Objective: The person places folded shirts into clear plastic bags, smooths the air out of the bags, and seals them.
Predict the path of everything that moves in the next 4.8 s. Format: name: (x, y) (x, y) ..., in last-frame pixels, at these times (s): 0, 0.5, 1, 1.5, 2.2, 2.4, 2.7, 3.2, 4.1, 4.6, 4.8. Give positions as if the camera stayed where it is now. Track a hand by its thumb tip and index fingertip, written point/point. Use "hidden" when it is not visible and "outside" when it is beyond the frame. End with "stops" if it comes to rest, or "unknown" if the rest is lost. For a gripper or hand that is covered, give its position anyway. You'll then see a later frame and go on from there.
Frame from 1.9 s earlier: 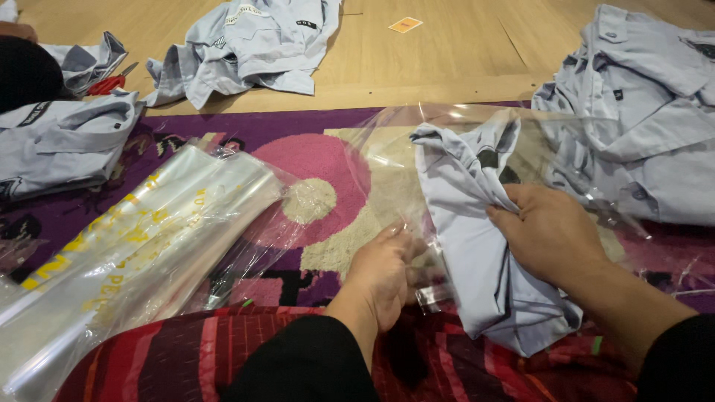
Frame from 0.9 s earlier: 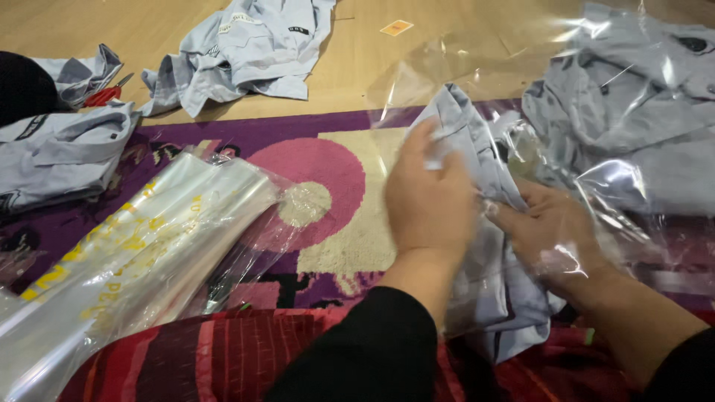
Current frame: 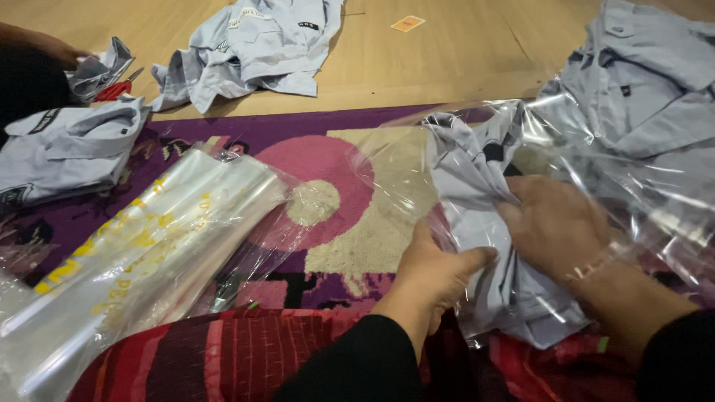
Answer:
folded light blue uniform shirt: (497, 229) (491, 196) (516, 197) (480, 203) (456, 180) (464, 178) (454, 177) (456, 180) (460, 189) (457, 189) (453, 174)
clear plastic bag: (520, 218) (499, 196) (507, 207) (484, 213) (458, 200) (461, 199) (461, 200) (467, 199) (476, 209) (473, 210) (466, 186)
left hand: (492, 250)/(440, 220) (448, 215)/(410, 216) (421, 221)/(423, 235) (399, 253)/(411, 254) (392, 243)/(409, 261) (394, 245)/(412, 264) (379, 273)/(391, 279) (374, 256)/(363, 232) (398, 257)/(373, 227) (572, 183)/(534, 224) (607, 187)/(565, 213)
right hand: (494, 194)/(496, 209) (462, 179)/(495, 144) (478, 188)/(500, 168) (425, 266)/(423, 226) (443, 216)/(438, 201) (483, 223)/(500, 197) (449, 217)/(466, 193) (471, 212)/(473, 202) (653, 226)/(668, 258) (590, 221)/(588, 241) (561, 233)/(547, 238)

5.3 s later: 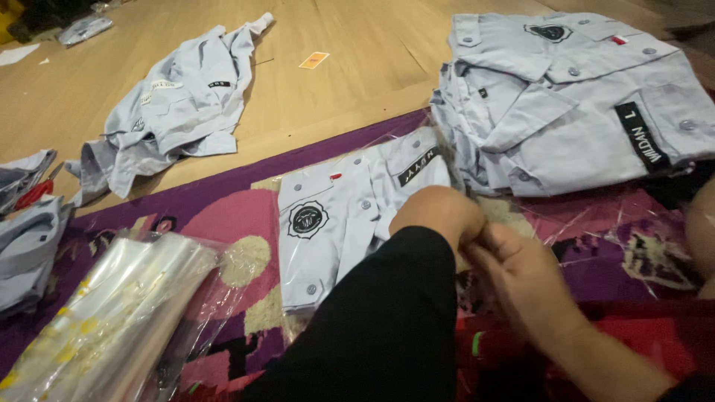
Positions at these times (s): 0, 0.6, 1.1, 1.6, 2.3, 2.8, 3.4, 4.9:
folded light blue uniform shirt: (363, 212) (352, 211) (369, 193) (359, 174) (337, 214) (335, 208) (331, 204) (343, 198)
clear plastic bag: (374, 218) (369, 227) (374, 214) (373, 196) (356, 230) (355, 224) (353, 222) (350, 221)
left hand: (497, 190)/(462, 215) (408, 206)/(411, 210) (368, 154)/(363, 168) (360, 135)/(364, 140) (249, 311)/(248, 320) (268, 279)/(276, 282) (291, 293)/(281, 286) (415, 308)/(376, 259)
right hand: (469, 250)/(459, 252) (473, 246)/(463, 250) (397, 294)/(375, 295) (380, 300)/(348, 315) (458, 214)/(464, 226) (448, 187)/(457, 193) (421, 260)/(416, 247) (379, 227)/(358, 215)

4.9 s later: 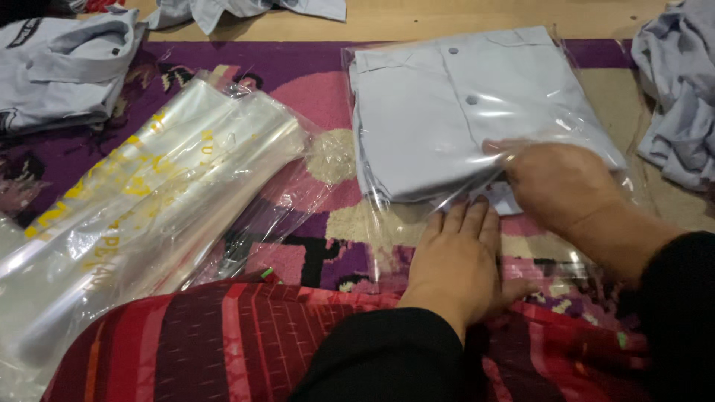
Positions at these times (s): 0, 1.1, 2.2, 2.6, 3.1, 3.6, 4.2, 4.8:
left hand: (533, 280)/(493, 206) (525, 329)/(500, 243) (518, 336)/(478, 258) (366, 191)/(359, 192) (364, 189)/(356, 211) (362, 199)/(358, 212) (352, 238)/(347, 246) (357, 268)/(356, 265)
right hand: (511, 171)/(483, 147) (485, 204)/(458, 168) (482, 225)/(464, 189) (654, 220)/(662, 221) (613, 185)/(620, 189) (599, 202)/(599, 202) (600, 209)/(626, 174) (367, 275)/(358, 259)

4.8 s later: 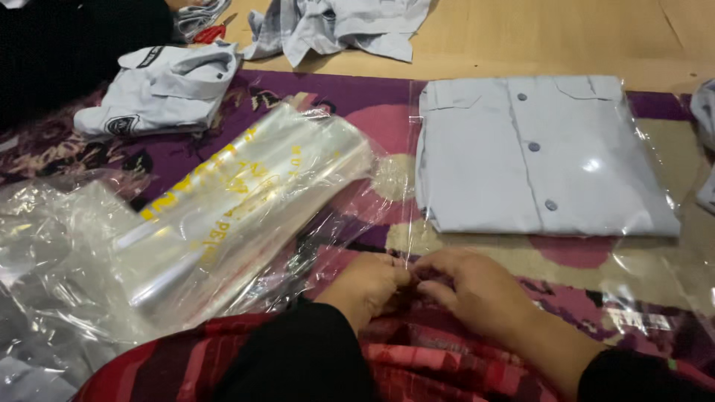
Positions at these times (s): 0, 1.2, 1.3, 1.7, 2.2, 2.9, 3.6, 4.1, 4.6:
left hand: (408, 282)/(408, 279) (407, 298)/(420, 281) (405, 297)/(418, 274) (403, 298)/(416, 271) (406, 270)/(404, 261) (401, 289)/(416, 264) (397, 282)/(395, 246) (413, 272)/(396, 247) (405, 275)/(397, 250)
right hand: (422, 288)/(413, 273) (416, 297)/(418, 294) (418, 298)/(420, 297) (422, 295)/(428, 300) (421, 292)/(421, 297) (419, 286)/(415, 292) (420, 295)/(418, 294) (428, 294)/(431, 299) (420, 297)/(429, 303)

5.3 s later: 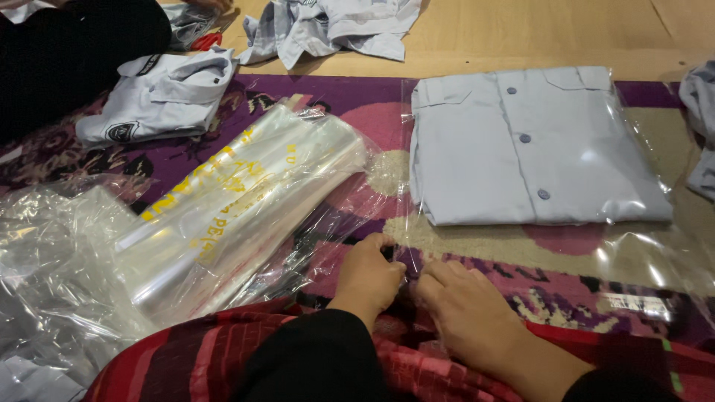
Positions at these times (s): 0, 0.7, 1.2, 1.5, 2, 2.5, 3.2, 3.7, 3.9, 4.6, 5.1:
thin adhesive liner strip: hidden (472, 267) (580, 290) (631, 258) (593, 288) (699, 302) outside outside outside hidden hidden
left hand: (399, 267)/(392, 244) (408, 275)/(399, 250) (394, 271)/(386, 243) (385, 268)/(389, 258) (384, 273)/(383, 245) (387, 274)/(385, 250) (427, 270)/(434, 243) (594, 316)/(575, 265) (584, 315)/(562, 271) (471, 256)/(522, 243) (419, 247)/(460, 214)
right hand: (418, 322)/(426, 302) (509, 263)/(508, 264) (606, 300)/(620, 313) (700, 252)/(683, 258) (604, 301)/(627, 301) outside outside outside outside outside outside

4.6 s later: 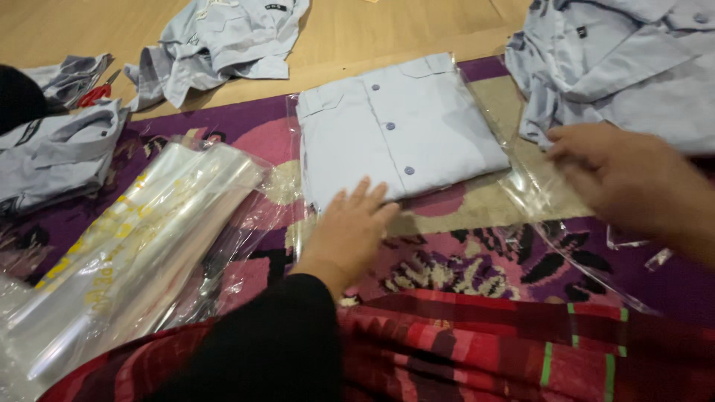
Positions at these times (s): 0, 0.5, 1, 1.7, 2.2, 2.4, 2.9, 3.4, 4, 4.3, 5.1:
left hand: (361, 236)/(403, 214) (322, 241)/(352, 203) (314, 255)/(340, 223) (312, 259)/(336, 229) (293, 249)/(324, 216) (307, 271)/(331, 229) (315, 279)/(332, 247) (313, 271)/(320, 260) (300, 227)/(303, 239) (286, 219)/(295, 231) (279, 195)/(281, 210)
right hand: (565, 168)/(550, 161) (603, 155)/(595, 156) (570, 204)/(549, 187) (633, 174)/(606, 168) (583, 201)/(542, 160) (574, 220)/(519, 175) (544, 209)/(516, 193) (530, 197)/(517, 191) (544, 168)/(540, 170) (542, 161)/(537, 169) (546, 155)/(546, 169)

